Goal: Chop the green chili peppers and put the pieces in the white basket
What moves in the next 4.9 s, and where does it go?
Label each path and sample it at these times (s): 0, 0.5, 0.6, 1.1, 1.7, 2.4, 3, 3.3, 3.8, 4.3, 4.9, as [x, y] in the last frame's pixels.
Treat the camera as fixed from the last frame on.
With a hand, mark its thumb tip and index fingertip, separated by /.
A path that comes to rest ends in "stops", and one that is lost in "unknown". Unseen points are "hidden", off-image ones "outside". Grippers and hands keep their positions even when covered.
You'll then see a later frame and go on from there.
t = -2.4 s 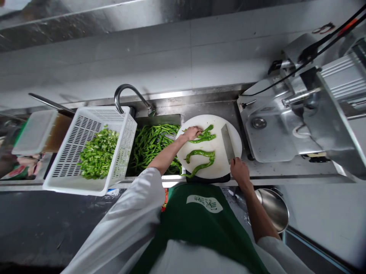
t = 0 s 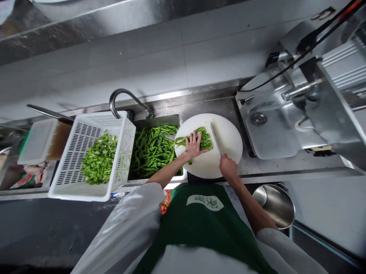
steel cleaver with black handle: [216, 141] [216, 145] [217, 146] [233, 159] [228, 159] [223, 159] [221, 163] [220, 161] [222, 159] [223, 154] [222, 155]
bunch of green chili peppers: [198, 141] [200, 148] [200, 148] [202, 154] [202, 155] [201, 156] [201, 154] stops
left hand: [207, 148]/[200, 132] [210, 160]/[207, 141] [212, 159]/[209, 140] [218, 159]/[215, 146] [220, 158]/[217, 145] [217, 157]/[212, 144] [215, 157]/[211, 145] [215, 156]/[210, 144] [212, 153]/[205, 143] [212, 151]/[208, 140] [213, 152]/[208, 140]
right hand: [223, 159]/[222, 160] [224, 167]/[223, 166] [224, 166]/[224, 167] [234, 171]/[237, 179] [230, 172]/[234, 179] [223, 171]/[228, 177] [219, 176]/[223, 182] [216, 173]/[221, 180] [220, 173]/[223, 180] [221, 167]/[225, 174] [222, 167]/[228, 173]

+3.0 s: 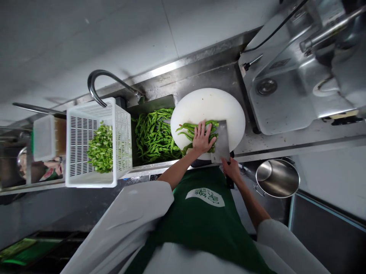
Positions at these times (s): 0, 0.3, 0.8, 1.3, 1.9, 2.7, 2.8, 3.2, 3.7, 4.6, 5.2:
steel cleaver with black handle: [221, 143] [220, 141] [222, 139] [223, 134] [222, 134] [218, 138] [218, 139] [216, 130] [211, 125] [224, 136] [221, 134]
bunch of green chili peppers: [200, 135] [201, 135] [201, 134] [201, 132] [201, 133] [201, 133] [202, 133] [199, 130] [200, 131] [214, 131] [211, 130]
left hand: [215, 137]/[210, 124] [215, 136]/[209, 123] [211, 133]/[204, 123] [212, 131]/[206, 120] [213, 132]/[207, 120] [211, 132]/[204, 119] [208, 133]/[201, 121] [205, 134]/[200, 121] [205, 133]/[201, 121] [218, 139]/[212, 124] [208, 135]/[204, 122]
right hand: [219, 156]/[224, 162] [216, 154]/[221, 160] [220, 153]/[224, 160] [221, 147]/[226, 154] [222, 147]/[229, 152] [215, 152]/[222, 157] [215, 152]/[222, 157] [214, 144]/[217, 149] [212, 139]/[220, 142] [224, 152]/[231, 157] [220, 149]/[227, 155]

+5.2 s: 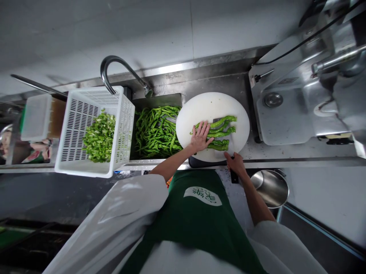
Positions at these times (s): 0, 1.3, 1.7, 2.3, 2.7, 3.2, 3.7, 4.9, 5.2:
steel cleaver with black handle: [225, 138] [222, 135] [218, 133] [216, 135] [217, 138] [212, 138] [208, 137] hidden hidden
bunch of green chili peppers: [216, 133] [214, 130] [214, 130] [213, 133] [214, 135] [212, 135] [210, 133] [208, 128] [209, 127]
left hand: [213, 138]/[210, 125] [210, 138]/[208, 125] [210, 137]/[208, 125] [205, 138]/[203, 126] [207, 138]/[205, 125] [206, 136]/[205, 123] [203, 132]/[199, 120] [200, 132]/[195, 120] [200, 132]/[196, 120]
right hand: [222, 153]/[229, 159] [222, 150]/[226, 155] [220, 149]/[223, 153] [218, 151]/[222, 153] [219, 155]/[221, 158] [211, 152]/[212, 159] [206, 149]/[207, 155] unknown

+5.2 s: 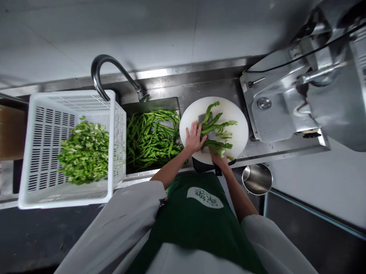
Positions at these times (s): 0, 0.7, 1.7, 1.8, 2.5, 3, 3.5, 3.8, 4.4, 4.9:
steel cleaver with black handle: hidden [247, 132] [249, 136] [249, 137] [243, 136] [236, 133] [234, 128] [234, 125] [226, 123] [229, 122]
bunch of green chili peppers: [215, 131] [220, 137] [222, 128] [220, 129] [219, 136] [215, 134] stops
left hand: [206, 136]/[201, 124] [217, 148]/[214, 131] [226, 123]/[232, 114] [222, 121]/[227, 117] [228, 146]/[224, 125] [220, 142]/[217, 122] [221, 142]/[215, 126] [220, 141]/[214, 126] [219, 138]/[213, 125] [220, 142]/[212, 124]

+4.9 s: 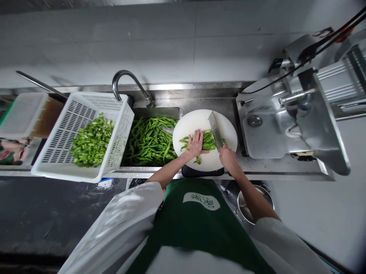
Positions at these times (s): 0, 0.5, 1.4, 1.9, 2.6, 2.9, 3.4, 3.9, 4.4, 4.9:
steel cleaver with black handle: [216, 131] [210, 130] [206, 130] [200, 134] [195, 135] [192, 141] [192, 139] [186, 143] [203, 140] [194, 144]
bunch of green chili peppers: [203, 142] [203, 141] [202, 140] [204, 140] [202, 140] [201, 140] [201, 140] [202, 140] [212, 138] [209, 139]
left hand: [208, 149]/[203, 132] [206, 150]/[202, 134] [203, 148]/[194, 133] [200, 150]/[192, 136] [195, 154]/[187, 140] [190, 150]/[183, 140] [183, 150]/[177, 140] [187, 152]/[184, 143] [194, 154]/[197, 152] [190, 153]/[191, 153]
right hand: [221, 148]/[222, 148] [215, 145]/[216, 146] [212, 148]/[213, 149] [207, 149]/[209, 150] [202, 151]/[204, 151] [202, 157]/[204, 158] [201, 155]/[203, 156] [197, 157]/[199, 157] [212, 154]/[215, 156] [205, 160]/[207, 161]

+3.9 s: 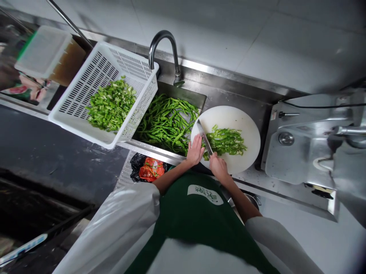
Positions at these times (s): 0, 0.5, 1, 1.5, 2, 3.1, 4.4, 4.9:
steel cleaver with black handle: [205, 139] [223, 141] [214, 142] [212, 141] [216, 139] [216, 136] [247, 143] [255, 164]
bunch of green chili peppers: [225, 142] [236, 142] [232, 143] [232, 143] [233, 141] [232, 143] [235, 143] [230, 144]
left hand: [203, 148]/[202, 137] [209, 152]/[212, 150] [207, 151]/[207, 151] [205, 149]/[205, 150] [206, 151]/[207, 151] [208, 151]/[208, 151] [233, 147]/[229, 131] [228, 133]/[229, 125]
right hand: [212, 157]/[213, 157] [228, 159]/[230, 161] [221, 163]/[221, 164] [218, 161]/[219, 162] [221, 156]/[222, 158] [218, 156]/[219, 158] [243, 164]/[244, 164] [251, 176]/[253, 183]

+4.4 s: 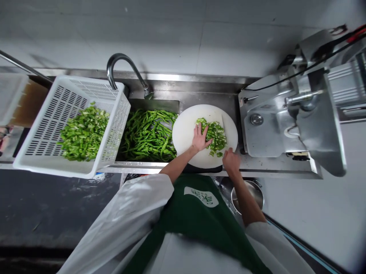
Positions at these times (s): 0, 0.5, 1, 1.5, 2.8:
steel cleaver with black handle: [225, 133] [237, 150] [217, 147] [219, 144] hidden
bunch of green chili peppers: [213, 136] [210, 139] [211, 136] [213, 134] [63, 137]
left hand: [214, 140]/[207, 127] [206, 129]/[205, 122] [219, 157]/[216, 142] [221, 151]/[222, 141] [102, 129]/[110, 127]
right hand: [226, 153]/[228, 153] [236, 162]/[240, 168] [213, 161]/[216, 167] [211, 160]/[214, 164] unknown

